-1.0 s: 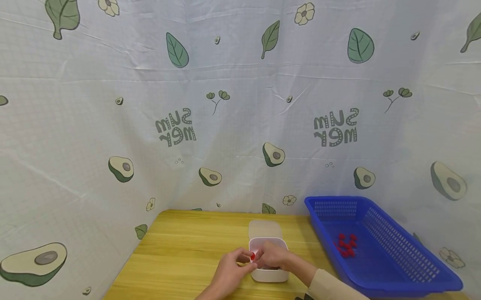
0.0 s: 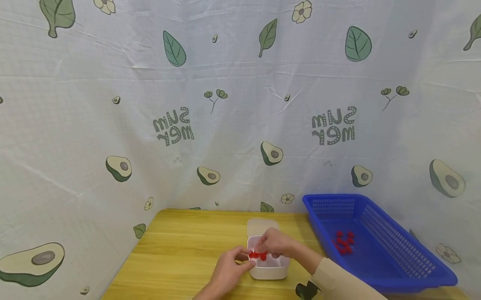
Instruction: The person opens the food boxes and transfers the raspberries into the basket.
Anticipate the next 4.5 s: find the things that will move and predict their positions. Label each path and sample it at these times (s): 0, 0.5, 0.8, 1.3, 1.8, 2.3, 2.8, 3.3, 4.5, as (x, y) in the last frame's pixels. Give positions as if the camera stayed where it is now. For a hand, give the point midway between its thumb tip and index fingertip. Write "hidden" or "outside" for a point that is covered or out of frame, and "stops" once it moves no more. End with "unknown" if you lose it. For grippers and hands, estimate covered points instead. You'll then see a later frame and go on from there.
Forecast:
red raspberry: hidden (265, 241) (273, 229) (294, 217) (316, 214) (329, 219) (332, 225) (333, 239) (333, 239)
right hand: (265, 255) (274, 241) (282, 230) (303, 217) (325, 216) (344, 221) (350, 225) (350, 224) (306, 220)

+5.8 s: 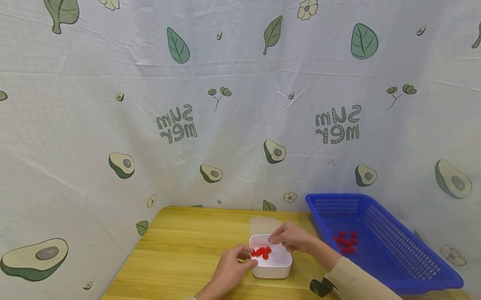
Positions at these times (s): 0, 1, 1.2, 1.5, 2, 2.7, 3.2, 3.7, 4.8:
red raspberry: (262, 250) (262, 250) (262, 250) (262, 250) (261, 251) (260, 252) (261, 253) (262, 250) (281, 224)
right hand: (278, 244) (279, 251) (280, 252) (277, 252) (273, 253) (271, 254) (271, 254) (271, 251) (290, 227)

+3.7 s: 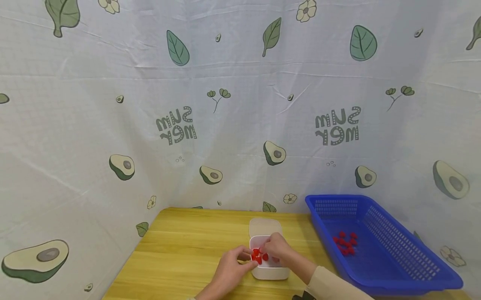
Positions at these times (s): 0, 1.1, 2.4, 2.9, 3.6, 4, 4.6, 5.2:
red raspberry: (262, 252) (280, 226) (326, 214) hidden hidden hidden hidden (343, 226)
right hand: (271, 253) (289, 229) (342, 216) unknown

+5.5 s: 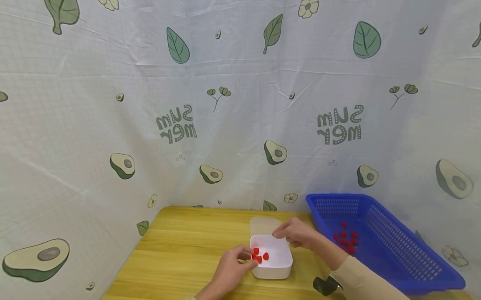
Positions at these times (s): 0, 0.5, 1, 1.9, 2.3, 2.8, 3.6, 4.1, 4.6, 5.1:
red raspberry: (259, 259) (259, 259) (259, 259) (259, 259) (259, 260) (259, 261) (264, 244) (281, 227) (301, 216) (318, 212)
right hand: (283, 239) (274, 246) (269, 250) (267, 260) (267, 261) (267, 260) (272, 248) (290, 230) (310, 219) (327, 216)

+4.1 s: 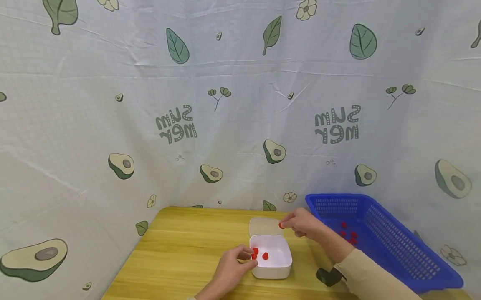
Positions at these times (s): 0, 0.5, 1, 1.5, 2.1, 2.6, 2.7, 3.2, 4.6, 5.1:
red raspberry: (282, 225) (301, 214) (317, 210) (332, 215) (345, 225) (347, 225) hidden hidden hidden hidden
right hand: (290, 228) (310, 217) (326, 214) (346, 219) (361, 226) (362, 225) (360, 224) (335, 218) (297, 227) (288, 236)

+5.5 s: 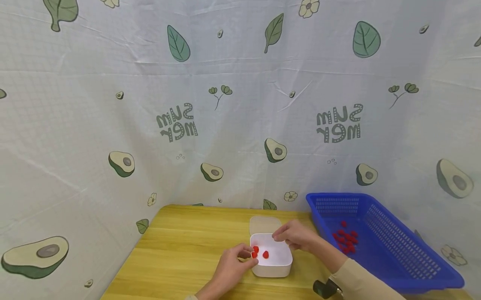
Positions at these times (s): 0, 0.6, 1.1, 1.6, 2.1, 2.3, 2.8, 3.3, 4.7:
red raspberry: (265, 254) (265, 254) (265, 254) (263, 255) (260, 255) (259, 255) (259, 257) (261, 250) (294, 216)
right hand: (282, 241) (275, 246) (275, 254) unknown

